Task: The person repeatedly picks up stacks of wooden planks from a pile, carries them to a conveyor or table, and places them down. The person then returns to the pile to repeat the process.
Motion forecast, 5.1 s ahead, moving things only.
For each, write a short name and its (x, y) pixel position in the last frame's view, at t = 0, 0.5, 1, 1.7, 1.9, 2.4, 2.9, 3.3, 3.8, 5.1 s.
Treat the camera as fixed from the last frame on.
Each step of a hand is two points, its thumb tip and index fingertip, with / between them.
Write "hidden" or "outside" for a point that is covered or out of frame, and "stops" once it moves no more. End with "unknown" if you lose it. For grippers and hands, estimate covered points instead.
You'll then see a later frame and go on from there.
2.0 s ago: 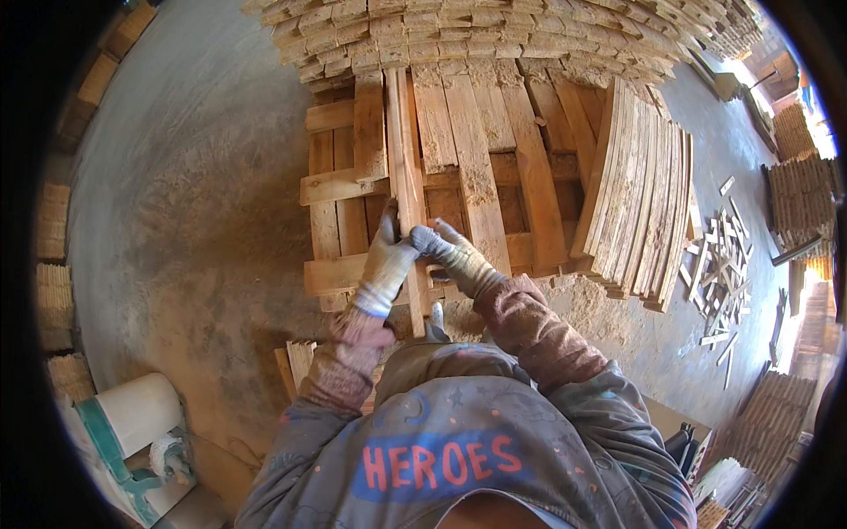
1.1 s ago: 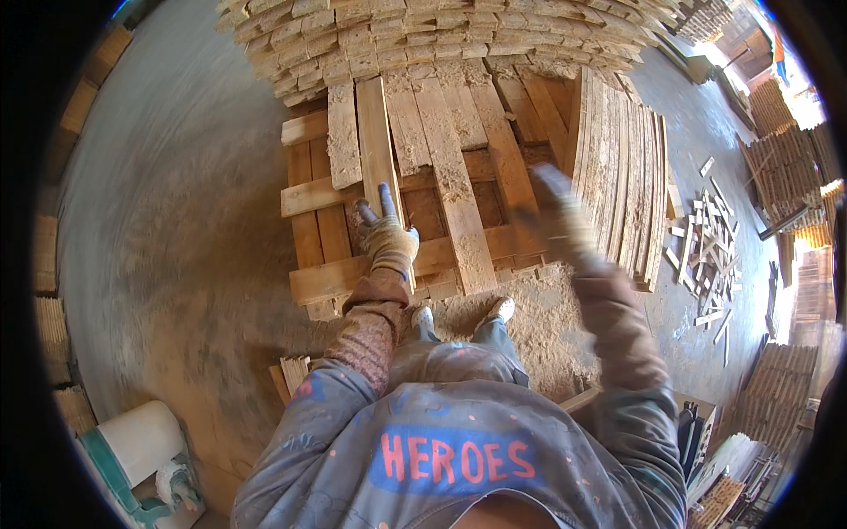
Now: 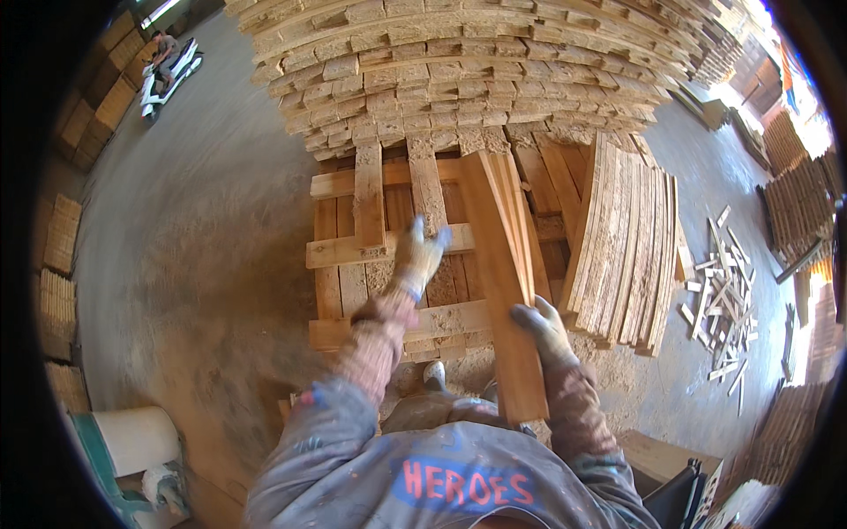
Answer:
wide stack of wooden planks: (622, 245) (622, 245) (622, 245) (622, 245) (622, 245) (622, 245) (623, 248) (621, 276) (696, 358) (668, 524)
wooden plank: (503, 284) (695, 264) hidden hidden hidden hidden hidden hidden hidden hidden
sawdust-covered wooden plank: (519, 271) (722, 253) hidden hidden hidden hidden hidden hidden hidden hidden
pale wooden plank: (426, 185) (428, 185) (458, 264) (470, 251) (452, 257) (566, 209) (600, 212) hidden hidden hidden
left hand: (452, 234)/(425, 216) (436, 230)/(400, 214) (431, 326)/(411, 316) (508, 289)/(463, 268) (459, 286)/(425, 269) (550, 224)/(539, 224) (561, 213)/(564, 221) (558, 245)/(554, 251) (691, 283)/(691, 290) (635, 302)/(637, 273)
right hand: (515, 308)/(514, 299) (703, 297)/(703, 290) (668, 270)/(667, 270) (697, 280)/(693, 275) (761, 265)/(758, 264) (678, 271)/(674, 267) (675, 273)/(670, 267) (663, 310)/(659, 301) (663, 449)/(671, 454) outside

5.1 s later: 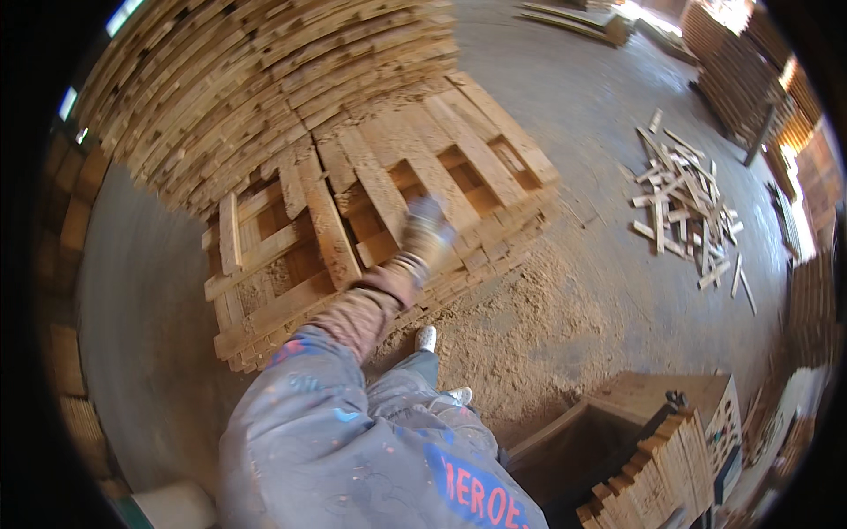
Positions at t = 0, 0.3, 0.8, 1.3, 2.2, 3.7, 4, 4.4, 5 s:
bundle of wooden planks: (326, 218) (321, 217) (372, 180) (369, 212) (417, 160) (575, 292) outside outside hidden
left hand: (448, 235)/(434, 205) (350, 238)/(318, 218) (394, 206)/(359, 198) (360, 243)/(371, 246) (457, 181)/(397, 164) (513, 319)/(536, 282) outside/(610, 520) outside (312, 338)/(307, 299)
right hand: (691, 485)/(694, 495) (521, 237)/(537, 211) (445, 194)/(456, 149) (463, 173)/(477, 156) (501, 155)/(507, 122) (518, 338)/(589, 337) outside outside (586, 385)/(614, 368)

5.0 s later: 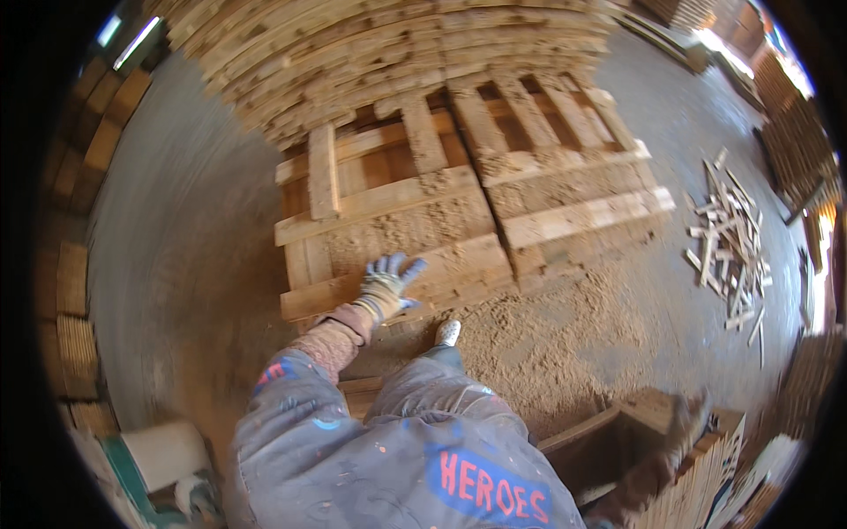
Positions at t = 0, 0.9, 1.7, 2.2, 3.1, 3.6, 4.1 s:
small bundle of wooden planks: (397, 278) (616, 181) (646, 192) (665, 215) (637, 214) (671, 254) outside
left hand: (420, 303)/(427, 258) (399, 243)/(393, 197) (633, 188)/(619, 173) (639, 242)/(615, 236) (606, 219)/(588, 201) (609, 279)/(613, 262) outside
right hand: (675, 402)/(696, 392) (606, 262)/(612, 255) (616, 223)/(604, 230) (637, 256)/(625, 250) (594, 249)/(629, 252) (608, 288)/(634, 278) outside

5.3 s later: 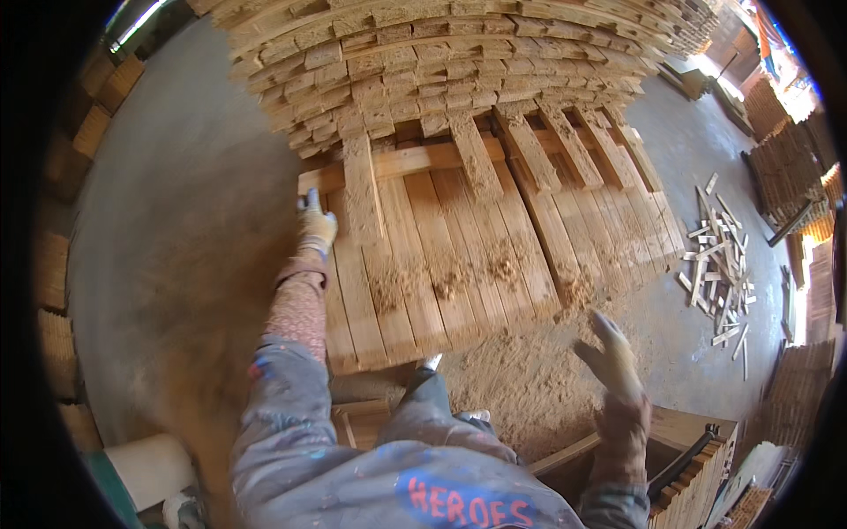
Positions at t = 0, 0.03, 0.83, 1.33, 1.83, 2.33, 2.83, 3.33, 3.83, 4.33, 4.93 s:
knotty wooden plank: (404, 161) (403, 164) (435, 241) (443, 231) (446, 232) (446, 225) (451, 234) (438, 250) (459, 290) (450, 304) (426, 312)
wooden plank: (569, 139) (569, 139) (550, 143) (541, 146) (537, 144) (549, 153) (603, 174) (590, 184) (619, 293) (609, 297) (528, 282)
left hand: (338, 216)/(326, 193) (330, 212)/(318, 187) (410, 325)/(382, 292) (457, 298)/(413, 279) (461, 292)/(416, 278) (459, 286)/(414, 272) (457, 317)/(411, 300) (449, 338)/(407, 325) (468, 370)/(424, 361) (453, 388)/(411, 359) (458, 425)/(407, 400)
right hand: (602, 363)/(619, 335) (574, 332)/(590, 298) (570, 174)/(574, 150) (571, 143)/(560, 126) (571, 139)/(562, 127) (583, 163)/(575, 145) (630, 213)/(643, 179) (619, 231)/(627, 204) (630, 364)/(645, 346) (615, 388)/(623, 364) (544, 329)/(536, 300)

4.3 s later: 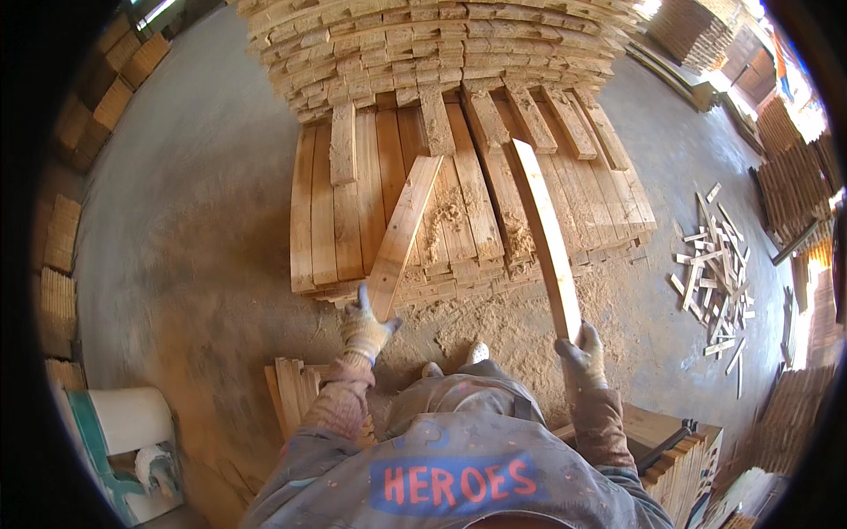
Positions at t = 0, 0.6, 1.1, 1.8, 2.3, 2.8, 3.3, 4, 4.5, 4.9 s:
knotty wooden plank: (404, 238) (374, 232) (407, 179) (409, 195) (402, 213) outside outside hidden hidden hidden
wooden plank: (548, 238) (462, 214) (416, 175) (421, 193) (412, 214) outside outside hidden hidden hidden
pale wooden plank: (343, 143) (343, 143) (343, 143) (360, 190) (387, 209) outside outside hidden hidden hidden
sawdust-covered wooden plank: (435, 122) (435, 122) (435, 122) (435, 122) hidden hidden hidden (441, 121) (441, 132) (444, 160)
sawdust-covered wooden plank: (487, 116) (487, 116) (487, 116) (487, 116) (487, 116) (487, 116) (487, 116) (487, 116) (492, 116) (542, 197)
left hand: (397, 320)/(362, 284) (384, 340)/(346, 311) (378, 178)/(357, 172) (386, 258)/(354, 237) (348, 226)/(357, 231) (472, 214)/(481, 209) (537, 292)/(545, 282) (457, 124)/(414, 128) (441, 126)/(431, 137) (449, 208)/(448, 214)
right hand: (559, 342)/(573, 323) (479, 260)/(482, 243) (410, 258)/(450, 223) (414, 252)/(443, 232) (381, 282)/(417, 232) outside outside (544, 197)/(568, 168) (490, 148)/(509, 117) (563, 272)/(569, 240)

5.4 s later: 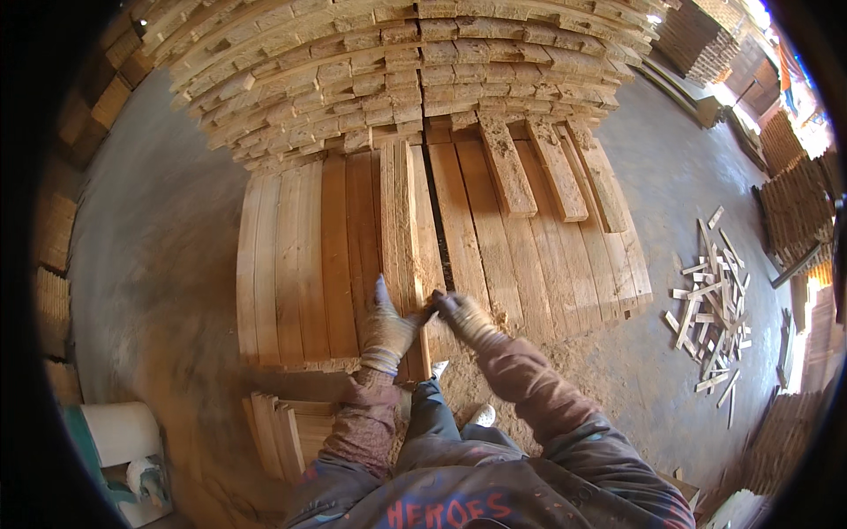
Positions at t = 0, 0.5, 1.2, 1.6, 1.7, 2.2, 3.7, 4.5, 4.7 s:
sawdust-covered wooden plank: (400, 251) (409, 235) (418, 242) (501, 257) (528, 249) (521, 224) (521, 239) (539, 238) (525, 250)
sawdust-covered wooden plank: (414, 258) (416, 246) (422, 245) (491, 257) (518, 250) (509, 239) (505, 248) (513, 250) (502, 253)
sawdust-covered wooden plank: (507, 167) (506, 161) (548, 273) (539, 258) (537, 254) (528, 241) (522, 248) (528, 249) (518, 252)
sawdust-covered wooden plank: (559, 169) (559, 169) (559, 169) (559, 169) (559, 169) (559, 156) (536, 247) (541, 250) (533, 253)
sawdust-covered wooden plank: (600, 176) (600, 176) (600, 176) (600, 176) (600, 176) (600, 176) (600, 176) (620, 274) (603, 273)
left hand: (429, 306)/(385, 279) (427, 309)/(384, 276) (426, 301)/(382, 271) (508, 292)/(452, 262) (541, 283)/(481, 247) (535, 273)/(502, 224) (547, 249)/(503, 212) (544, 248)/(524, 203) (544, 239)/(516, 198)
right hand: (434, 291)/(433, 289) (497, 186)/(528, 152) (543, 353)/(573, 311) (541, 323)/(538, 303) (528, 316)/(527, 302) (549, 187)/(573, 156) (529, 293)/(539, 268) (620, 331)/(631, 307) (600, 308)/(595, 287)

